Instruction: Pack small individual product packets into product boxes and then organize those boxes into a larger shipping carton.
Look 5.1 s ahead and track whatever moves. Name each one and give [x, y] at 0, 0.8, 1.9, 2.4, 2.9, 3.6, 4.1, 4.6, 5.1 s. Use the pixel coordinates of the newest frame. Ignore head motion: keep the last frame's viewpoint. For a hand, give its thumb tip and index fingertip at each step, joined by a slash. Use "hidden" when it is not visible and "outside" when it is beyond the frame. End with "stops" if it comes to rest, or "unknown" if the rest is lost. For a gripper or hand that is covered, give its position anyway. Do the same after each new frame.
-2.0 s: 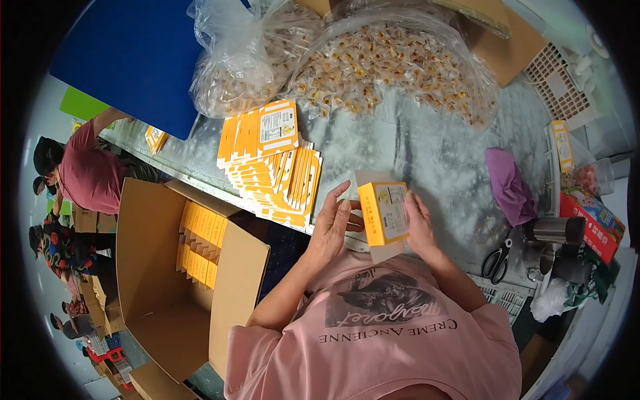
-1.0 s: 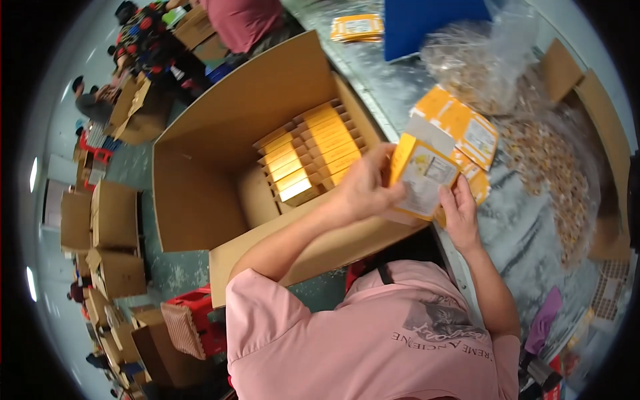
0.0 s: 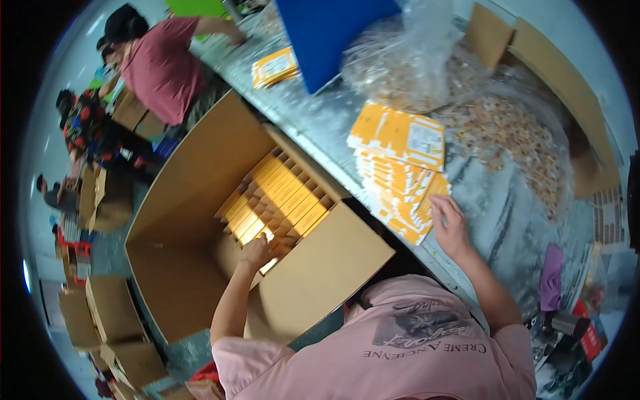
yellow product box: [412, 139] [418, 148] [460, 279] [454, 243] [459, 268] [460, 276] [449, 225] [469, 200] [471, 212]
bunch of small clear packets: hidden hidden hidden hidden hidden hidden [489, 153] [496, 226] [497, 238]
left hand: [272, 250]/[264, 239] [411, 142]/[404, 145] [469, 263]/[454, 239] [440, 232]/[432, 230] [443, 251]/[437, 249] [448, 254]/[438, 258] [421, 225]/[406, 214] [424, 253]/[459, 209] [459, 231]/[469, 184]
right hand: [436, 208]/[436, 193] [443, 194]/[450, 176] [470, 262]/[468, 253] [491, 236]/[487, 215] [476, 257]/[465, 258] [461, 269]/[466, 257] [471, 158]/[483, 140] [523, 235]/[532, 224] [500, 252]/[507, 237]

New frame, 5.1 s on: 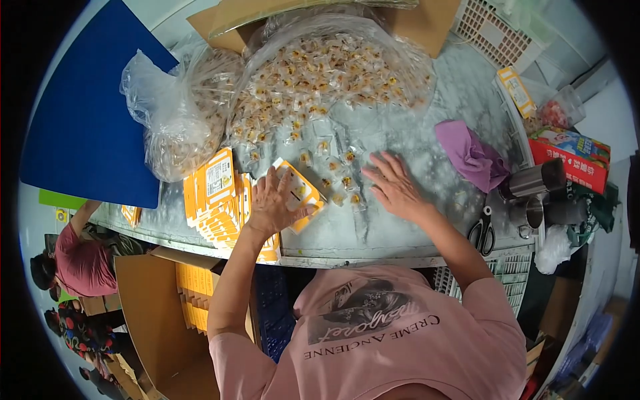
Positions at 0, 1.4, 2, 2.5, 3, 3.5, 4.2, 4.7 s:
yellow product box: [295, 196] [314, 221] [336, 211] [333, 215] [317, 205] [347, 236] [353, 249] [294, 247]
bunch of small clear packets: [358, 182] [386, 196] [369, 208] hidden hidden hidden hidden hidden
left hand: [311, 213]/[287, 169] [318, 249]/[307, 195] [338, 242]/[322, 186] [335, 243]/[320, 187] [341, 229]/[289, 195] [330, 234]/[315, 216] [335, 244]/[329, 237] [284, 265]/[267, 246]
right hand: [376, 188]/[369, 171] [373, 224]/[370, 185] [370, 229]/[366, 184] [360, 217]/[350, 204] [369, 211]/[373, 181] [367, 217]/[359, 200] [363, 240]/[358, 223] [303, 219]/[297, 196]

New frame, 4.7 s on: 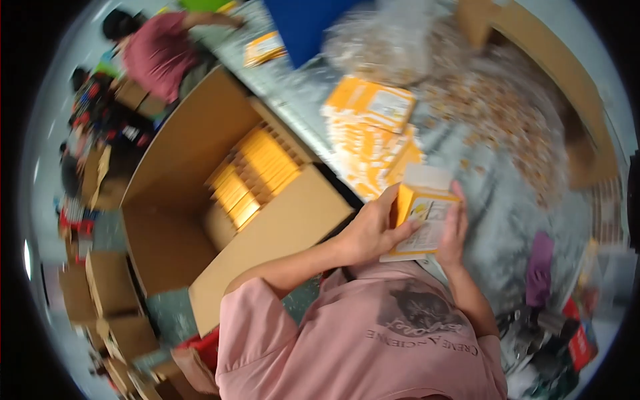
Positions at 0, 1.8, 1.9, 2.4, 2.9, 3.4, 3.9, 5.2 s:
yellow product box: [376, 103] [376, 103] [376, 103] [383, 114] [416, 182] [426, 251] [429, 252] [431, 239]
left hand: [416, 225]/[407, 197] [315, 125]/[311, 124] [342, 110]/[334, 109] [364, 110]/[354, 106] [391, 155]/[388, 157] [425, 211]/[424, 216] [436, 247]/[428, 222] [413, 210]/[407, 221]
right hand: [449, 206]/[452, 185] [384, 154]/[389, 130] [373, 151]/[382, 129] [370, 174]/[382, 151] [461, 169]/[452, 160] [461, 229]/[451, 224] [446, 236]/[444, 225] [445, 234]/[452, 214]

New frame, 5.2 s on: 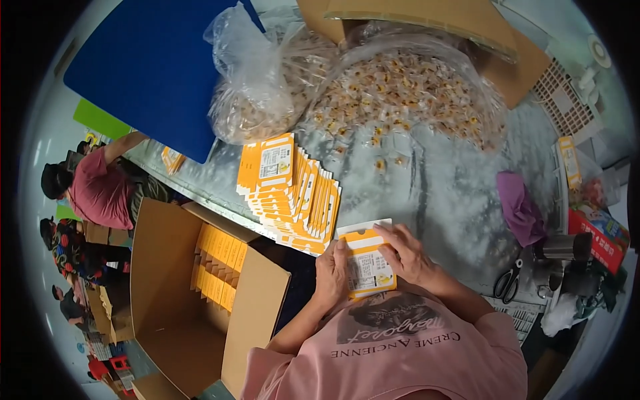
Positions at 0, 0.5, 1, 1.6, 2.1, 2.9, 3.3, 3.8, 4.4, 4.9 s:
yellow product box: [367, 263] [363, 250] [354, 225] [378, 259] [371, 262] [367, 261] [368, 261] [368, 259] [373, 255] [401, 192]
bunch of small clear packets: [384, 148] [384, 148] [391, 173] [405, 198] [410, 201] [407, 207] [403, 208] [416, 213] [418, 224] [428, 229]
left hand: [343, 243]/[347, 252] [343, 244]/[342, 243] [338, 273]/[324, 238] [374, 286]/[378, 238] [364, 290]/[359, 244] [362, 288]/[357, 245] [368, 288]/[359, 245] [371, 286]/[358, 243] [366, 282]/[359, 236] [391, 228]/[375, 173]
right hand: [385, 247]/[379, 228] [380, 215]/[382, 194] [380, 190]/[377, 164] [420, 217]/[431, 182] [458, 192]/[457, 180] [419, 223]/[427, 198] [396, 214]/[397, 193] [379, 160]/[390, 134] [403, 238]/[404, 207] [425, 262]/[444, 210]

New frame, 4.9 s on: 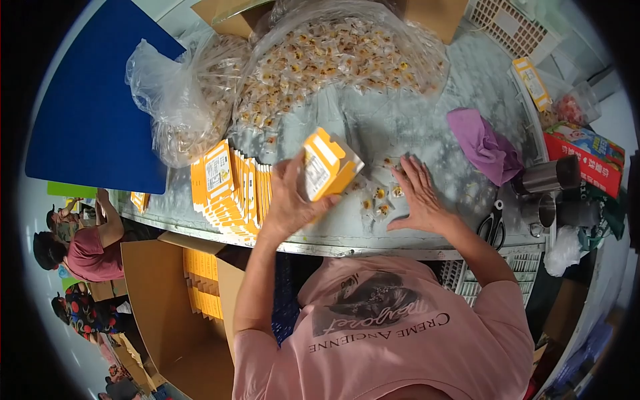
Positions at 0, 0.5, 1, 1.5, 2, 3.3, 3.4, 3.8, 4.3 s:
yellow product box: [326, 166] [340, 195] [340, 201] [331, 196] [353, 201] [356, 236] [360, 233] [344, 211] [213, 271]
bunch of small clear packets: [383, 193] [376, 193] [366, 192] hidden hidden hidden hidden hidden hidden
left hand: [335, 204]/[302, 154] [333, 221]/[340, 168] [348, 228]/[328, 177] [341, 221]/[314, 177] [350, 218]/[305, 189] [331, 229]/[327, 228] [338, 230]/[334, 225] [293, 241]/[274, 215] [204, 294]/[186, 276]
right hand: [391, 228]/[396, 168] [379, 216]/[377, 164] [370, 198]/[361, 188] [358, 184]/[349, 181] [376, 209]/[387, 168] [370, 224]/[361, 216] [370, 227]/[362, 210] [353, 188]/[344, 189] [238, 239]/[236, 233]

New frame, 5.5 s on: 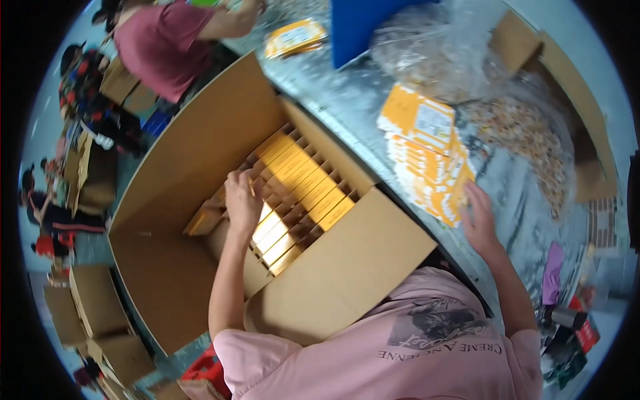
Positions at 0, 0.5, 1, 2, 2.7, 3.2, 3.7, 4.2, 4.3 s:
yellow product box: [422, 117] [422, 116] [459, 166] [493, 272] [489, 239] [483, 253] [491, 264] [489, 241] [486, 231]
left hand: [256, 182]/[248, 172] [406, 121]/[396, 117] [434, 154]/[431, 146] [502, 255]/[496, 236] [483, 230]/[470, 228] [486, 241]/[481, 226] [490, 237]/[484, 236] [470, 226]/[465, 219] [463, 223]/[456, 210]
right hand: [465, 211]/[467, 187] [422, 174]/[432, 147] [489, 170]/[502, 150] [505, 261]/[500, 247] [514, 231]/[508, 215] [504, 240]/[490, 234] [513, 251]/[509, 240] [513, 222]/[520, 207] [528, 189]/[536, 177]

